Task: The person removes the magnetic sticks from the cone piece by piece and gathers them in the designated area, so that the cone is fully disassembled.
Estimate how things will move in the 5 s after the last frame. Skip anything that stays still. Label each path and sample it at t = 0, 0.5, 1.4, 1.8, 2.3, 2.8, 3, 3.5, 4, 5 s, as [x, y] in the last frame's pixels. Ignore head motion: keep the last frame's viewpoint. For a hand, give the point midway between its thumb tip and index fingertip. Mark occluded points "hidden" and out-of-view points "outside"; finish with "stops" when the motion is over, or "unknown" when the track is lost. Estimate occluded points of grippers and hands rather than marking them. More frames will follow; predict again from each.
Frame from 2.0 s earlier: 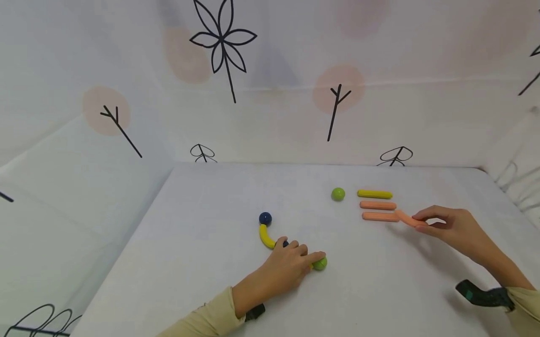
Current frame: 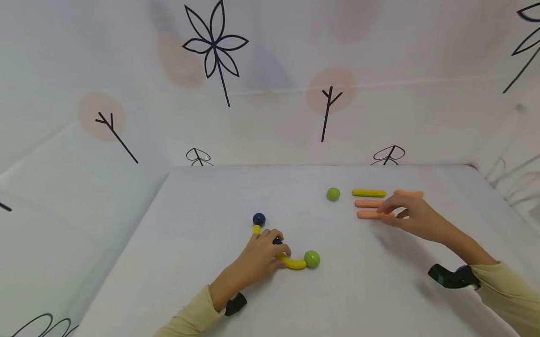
green magnetic ball: [312, 259] [312, 259] [312, 258] [313, 259] [313, 258] [334, 235] [336, 223] [326, 204] [313, 194] [311, 193]
left hand: [297, 263] [296, 264] [296, 263] [297, 262] [297, 261] [297, 262] [297, 261] [297, 262] [297, 262] [286, 249]
right hand: [389, 219] [351, 255] [318, 260] [320, 259] [319, 261] [341, 237] [342, 225] [333, 205] [319, 194] [317, 193]

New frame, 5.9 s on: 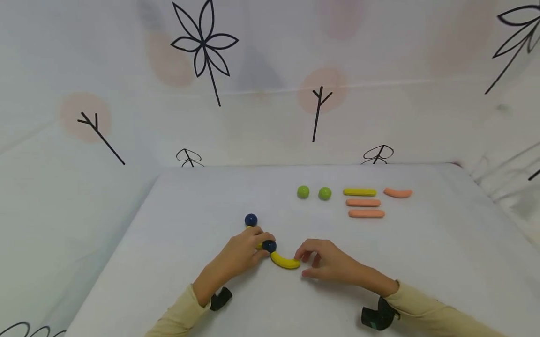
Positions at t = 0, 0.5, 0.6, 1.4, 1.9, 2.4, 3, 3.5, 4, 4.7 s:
curved yellow magnetic stick: [285, 263] [286, 262] [289, 263] [341, 253] [377, 238] [397, 224] [402, 210] [404, 205] [400, 204] [404, 204]
left hand: [279, 249] [280, 250] [280, 251] [280, 251] [280, 251] [280, 251] [280, 251] [280, 250] [271, 242] [265, 245]
right hand: [305, 268] [300, 268] [303, 268] [357, 255] [393, 241] [414, 226] [418, 212] [421, 207] [406, 203] [328, 235]

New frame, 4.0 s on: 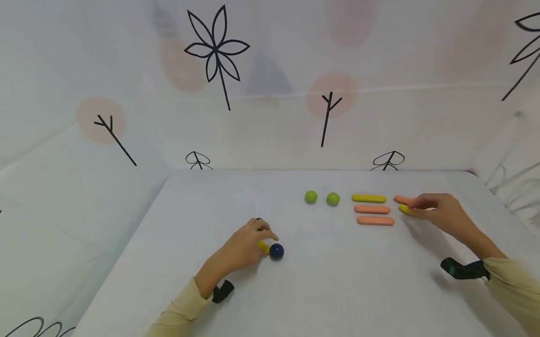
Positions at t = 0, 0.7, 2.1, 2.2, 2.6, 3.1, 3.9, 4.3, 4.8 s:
dark blue magnetic ball: [277, 251] [277, 251] [287, 252] [287, 251] [290, 253] [300, 246] [331, 228] [338, 219] [338, 214]
right hand: [416, 210] [336, 241] [291, 254] [290, 253] [292, 256] [303, 252] [335, 231] [342, 221] [341, 217]

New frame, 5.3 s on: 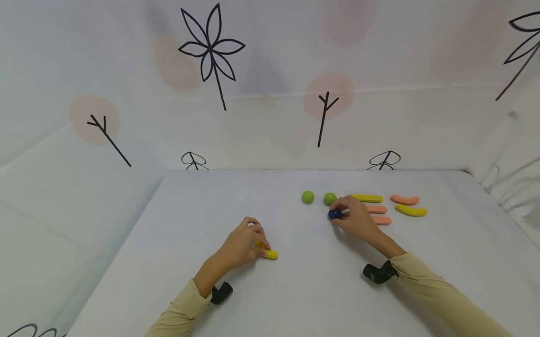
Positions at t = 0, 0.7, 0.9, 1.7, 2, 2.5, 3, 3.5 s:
curved yellow magnetic stick: [265, 251] [268, 249] [275, 253] [298, 253] [325, 245] [371, 231] [404, 226] [420, 225]
dark blue magnetic ball: hidden hidden [260, 241] [279, 243] [281, 227] [295, 215] [308, 212] [312, 213]
left hand: [275, 253] [278, 252] [280, 252] [291, 249] [294, 232] [308, 218] [322, 213] [324, 214]
right hand: [340, 216] [335, 218] [313, 240] [313, 256] [340, 249] [386, 235] [422, 229] [436, 229]

